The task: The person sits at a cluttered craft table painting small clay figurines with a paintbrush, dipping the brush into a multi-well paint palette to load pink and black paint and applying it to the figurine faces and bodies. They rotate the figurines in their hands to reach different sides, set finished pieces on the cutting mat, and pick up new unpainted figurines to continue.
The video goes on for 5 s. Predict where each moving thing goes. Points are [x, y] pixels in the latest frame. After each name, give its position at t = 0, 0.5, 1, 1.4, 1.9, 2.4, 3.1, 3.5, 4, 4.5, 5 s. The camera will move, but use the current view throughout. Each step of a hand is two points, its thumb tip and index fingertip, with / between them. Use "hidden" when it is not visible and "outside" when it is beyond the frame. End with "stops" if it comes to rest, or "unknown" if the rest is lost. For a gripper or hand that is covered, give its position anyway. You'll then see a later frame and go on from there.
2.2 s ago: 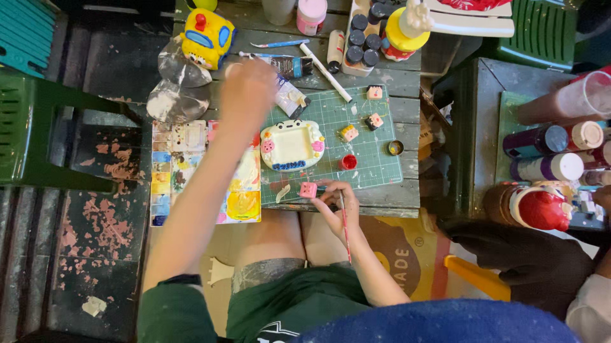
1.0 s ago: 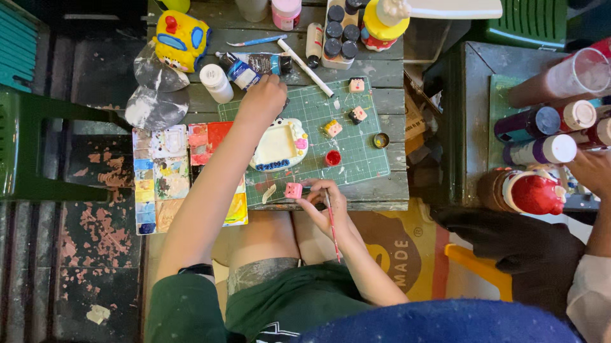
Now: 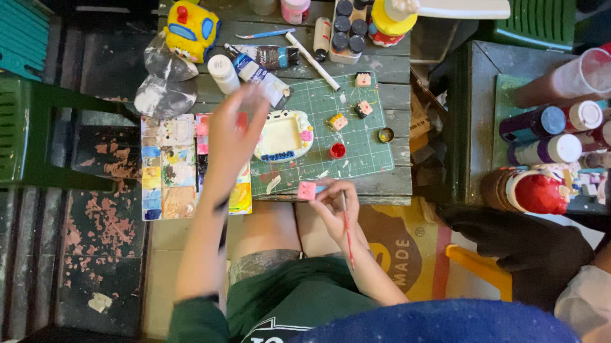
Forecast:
pink cube figurine with a painted face: [306, 191] [304, 236] [291, 235] [304, 246] [315, 251] [319, 254] [321, 256] [320, 257] [321, 258] [322, 255] [326, 257]
thin red-handled paintbrush: [347, 230] [349, 263] [389, 251] [391, 247] [406, 254] [413, 253] [416, 257] [415, 256] [414, 254] [416, 255] [425, 268]
left hand: [265, 109]/[259, 95] [304, 250]/[294, 224] [284, 250]/[295, 222] [287, 253]/[313, 235] [305, 258]/[312, 238] [310, 262]/[314, 241] [315, 266]/[316, 242] [313, 266]/[315, 242] [314, 267]/[316, 244] [317, 264]/[323, 242] [321, 267]/[322, 242]
right hand: [312, 202]/[330, 190] [309, 249]/[334, 233] [364, 230]/[351, 219] [356, 254]/[350, 246] [362, 254]/[352, 250] [363, 253]/[354, 251] [364, 254]/[354, 254] [362, 254]/[353, 254] [365, 253]/[355, 254] [383, 261]/[368, 256] [368, 267]/[359, 262]

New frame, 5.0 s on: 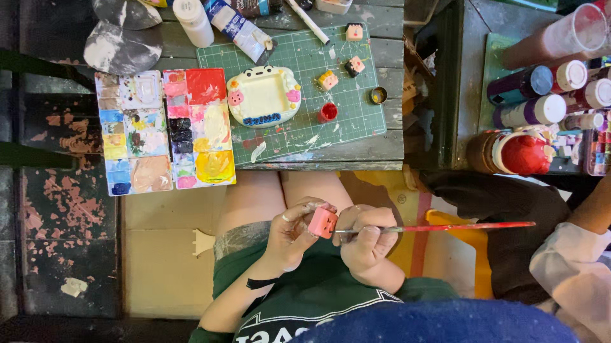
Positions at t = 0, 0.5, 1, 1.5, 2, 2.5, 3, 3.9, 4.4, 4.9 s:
thin red-handled paintbrush: [434, 228] [434, 226] [434, 227] [427, 213] [434, 237] [436, 255] stops
right hand: [373, 230]/[360, 226] [372, 226]/[358, 225] [371, 229]/[359, 227] [380, 220]/[363, 222] [379, 232]/[364, 228] [372, 240]/[361, 231] [372, 241]/[358, 237] [370, 240]/[358, 241] [370, 240]/[358, 242] [373, 241]/[360, 233]

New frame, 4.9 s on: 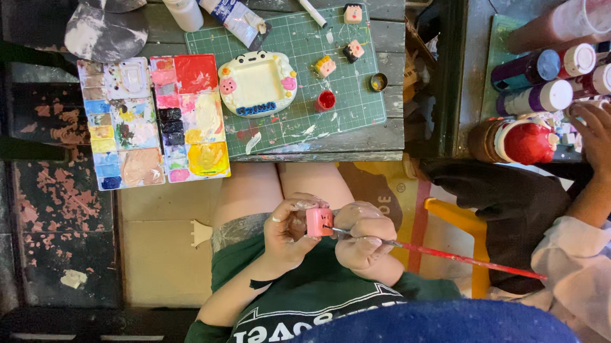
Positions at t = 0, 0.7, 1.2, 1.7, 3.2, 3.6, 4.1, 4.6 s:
pink cube figurine with a painted face: [319, 222] [319, 221] [304, 194] [288, 181] [315, 216] stops
thin red-handled paintbrush: [436, 252] [439, 242] [416, 222] [394, 197] [417, 233] stops
left hand: [318, 235]/[312, 208] [318, 232]/[313, 205] [295, 202]/[303, 178] [275, 186]/[295, 167] [314, 229]/[306, 210] stops
right hand: [372, 239]/[358, 230] [387, 237]/[371, 225] [381, 198]/[382, 190] [350, 177]/[355, 175] [352, 215]/[358, 212] stops

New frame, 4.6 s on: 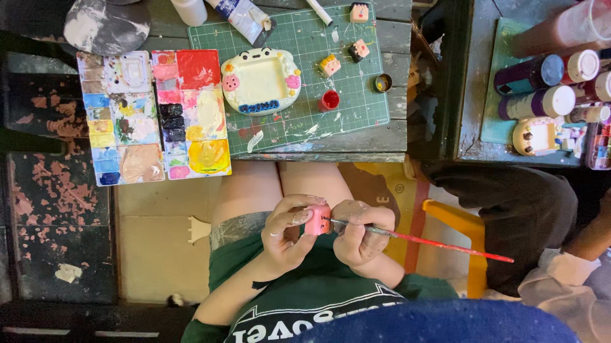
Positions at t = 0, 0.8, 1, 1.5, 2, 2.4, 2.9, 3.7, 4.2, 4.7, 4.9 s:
pink cube figurine with a painted face: [317, 219] [317, 218] [318, 218] [318, 218] [317, 216] [302, 194] [300, 212] [304, 222] stops
thin red-handled paintbrush: [420, 240] [420, 239] [420, 241] [421, 242] [421, 238] [425, 220] [405, 221] stops
left hand: [316, 231]/[310, 213] [316, 230]/[308, 214] [316, 230]/[308, 213] [317, 230]/[309, 213] [314, 226]/[307, 209] [293, 203]/[295, 184] [279, 213]/[306, 201] [282, 226]/[311, 208] stops
right hand: [356, 218]/[361, 216] [357, 218]/[362, 215] [356, 219]/[361, 215] [353, 218]/[360, 216] [358, 218]/[364, 213] [393, 203]/[396, 196] [346, 216]/[340, 214] [345, 226]/[339, 224] [345, 225]/[338, 222] stops

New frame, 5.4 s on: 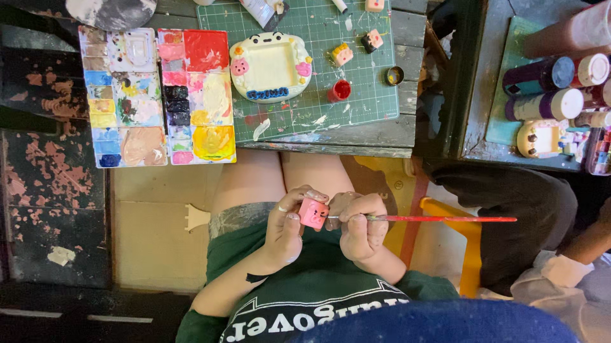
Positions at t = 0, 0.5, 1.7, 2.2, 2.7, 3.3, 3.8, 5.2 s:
pink cube figurine with a painted face: [313, 213] [312, 213] [314, 213] [314, 213] [314, 211] [312, 201] [314, 196] [325, 213]
thin red-handled paintbrush: [420, 218] [421, 219] [422, 219] [424, 219] [424, 219] [421, 223] [410, 205] [431, 228]
left hand: [293, 216]/[318, 199] [293, 218]/[318, 201] [293, 217]/[318, 201] [294, 217]/[319, 201] [295, 215]/[320, 199] [300, 209]/[314, 188] [311, 206]/[312, 179] [328, 227]/[317, 206]
right hand: [357, 216]/[349, 215] [355, 216]/[348, 215] [356, 217]/[349, 216] [356, 214]/[348, 214] [360, 216]/[352, 214] [382, 207]/[382, 199] [370, 197]/[369, 195] [363, 219]/[361, 212]

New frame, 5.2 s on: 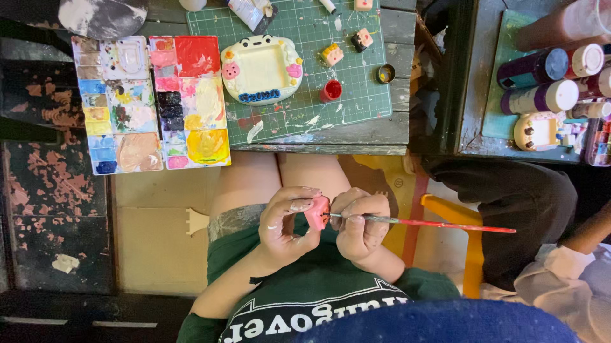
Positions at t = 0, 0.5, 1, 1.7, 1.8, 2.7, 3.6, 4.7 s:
pink cube figurine with a painted face: [317, 212] [317, 212] [317, 210] [317, 214] [317, 214] [318, 214] [317, 215] [283, 163]
thin red-handled paintbrush: [420, 223] [419, 223] [423, 216] [420, 233] [421, 235] [423, 251] [421, 251] [395, 167]
left hand: [321, 225]/[308, 205] [320, 225]/[309, 205] [313, 221]/[314, 192] [315, 225]/[312, 195] [315, 226]/[312, 197] [317, 226]/[309, 198] [315, 226]/[309, 198] [274, 171]/[285, 148]
right hand: [353, 216]/[352, 209] [357, 215]/[354, 210] [379, 212]/[372, 208] [351, 218]/[368, 218] [351, 219]/[367, 218] [345, 224]/[368, 224] [346, 225]/[367, 224] [359, 137]/[370, 136]

